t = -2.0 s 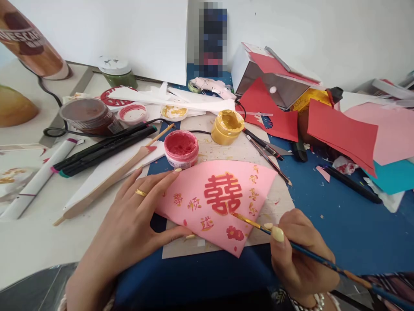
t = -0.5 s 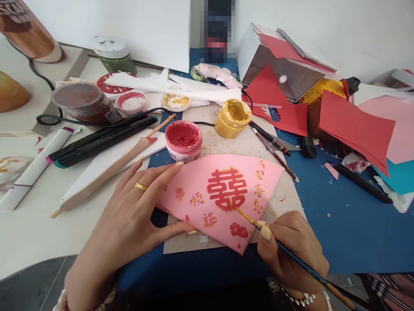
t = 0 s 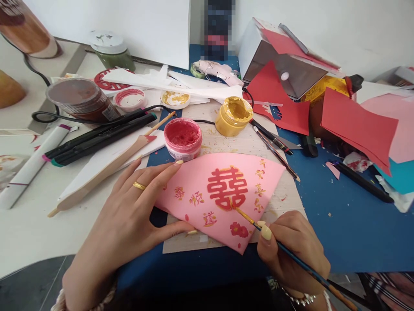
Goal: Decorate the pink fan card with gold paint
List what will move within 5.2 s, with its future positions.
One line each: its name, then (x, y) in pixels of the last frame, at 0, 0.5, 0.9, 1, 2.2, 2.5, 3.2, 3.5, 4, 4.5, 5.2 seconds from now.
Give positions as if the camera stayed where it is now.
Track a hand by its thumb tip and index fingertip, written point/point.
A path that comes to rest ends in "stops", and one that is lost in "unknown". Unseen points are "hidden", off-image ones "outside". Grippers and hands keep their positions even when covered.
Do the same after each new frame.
blue-handled paintbrush with gold paint stains: (299, 261) (300, 265) (287, 263) (287, 264) (299, 259) (297, 255) (299, 256) (301, 256) (299, 252) (296, 251) (301, 257)
right hand: (264, 227)/(262, 235) (266, 230)/(262, 239) (255, 232)/(251, 239) (256, 232)/(252, 240) (265, 228)/(264, 236) (262, 226)/(261, 229) (263, 228)/(262, 232) (262, 228)/(262, 232) (261, 226)/(261, 227) (260, 226)/(260, 227) (264, 228)/(264, 236)

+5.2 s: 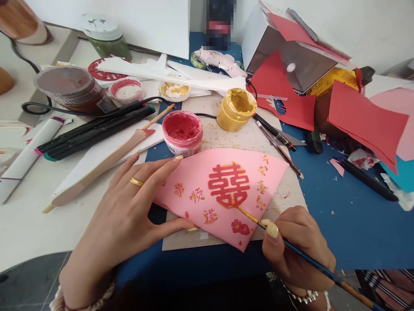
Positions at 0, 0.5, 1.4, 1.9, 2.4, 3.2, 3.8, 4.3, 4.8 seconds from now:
blue-handled paintbrush with gold paint stains: (306, 257) (288, 259) (285, 240) (284, 229) (274, 224) (275, 226) (328, 140) (381, 54) (291, 67)
right hand: (267, 226)/(267, 234) (254, 231)/(248, 231) unknown

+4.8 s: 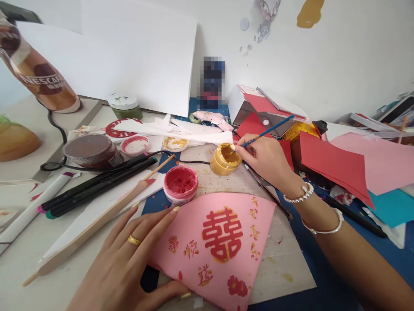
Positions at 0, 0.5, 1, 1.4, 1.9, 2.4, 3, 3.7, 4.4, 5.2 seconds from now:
blue-handled paintbrush with gold paint stains: (264, 133) (297, 122) (394, 62) (331, 183) (330, 168) (309, 167) (326, 226) (265, 274) (266, 274) (268, 277)
left hand: (180, 283)/(178, 214) (182, 283)/(179, 213) (181, 276)/(177, 209) (184, 282)/(177, 210) (184, 276)/(178, 210) (183, 278)/(178, 210) (184, 283)/(177, 212) (185, 288)/(178, 212) stops
right hand: (236, 148)/(238, 151) (257, 126)/(262, 138) (382, 52)/(371, 91) (304, 170)/(313, 195) (283, 158)/(281, 164) (267, 161)/(265, 163) (272, 212)/(274, 221) (228, 255)/(221, 256) (226, 254)/(224, 255) (227, 256)/(227, 260)

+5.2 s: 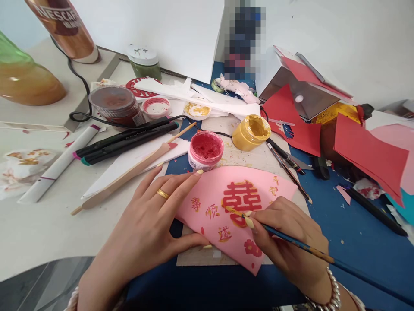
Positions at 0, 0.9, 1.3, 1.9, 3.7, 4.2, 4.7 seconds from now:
blue-handled paintbrush with gold paint stains: (296, 243) (293, 235) (294, 234) (299, 235) (302, 250) (347, 259) (397, 269)
right hand: (251, 220)/(250, 223) (251, 211)/(247, 213) (252, 209)/(250, 215) (257, 210)/(253, 215) (255, 222)/(254, 228) unknown

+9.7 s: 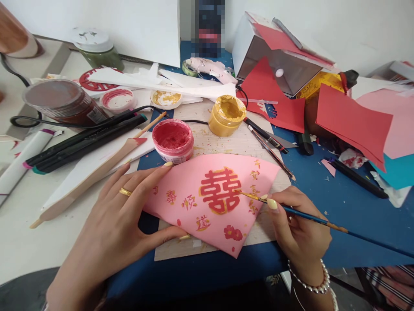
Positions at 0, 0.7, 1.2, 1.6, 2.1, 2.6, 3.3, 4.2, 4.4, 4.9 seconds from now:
blue-handled paintbrush with gold paint stains: (316, 219) (328, 221) (318, 220) (317, 219) (324, 222) (329, 222) (324, 219) (368, 239) (381, 244) (390, 256)
left hand: (182, 225)/(170, 167) (183, 224)/(171, 167) (185, 228)/(170, 166) (184, 228)/(169, 166) (184, 226)/(171, 165) (184, 228)/(170, 167) (185, 227)/(171, 166) (183, 228)/(170, 167) (181, 225)/(168, 167) (172, 219)/(158, 165)
right hand: (267, 204)/(266, 204) (278, 201)/(276, 203) (269, 204)/(268, 204) (269, 203)/(269, 206) (274, 202)/(274, 204) (279, 201)/(278, 204) (275, 200)/(275, 204) unknown

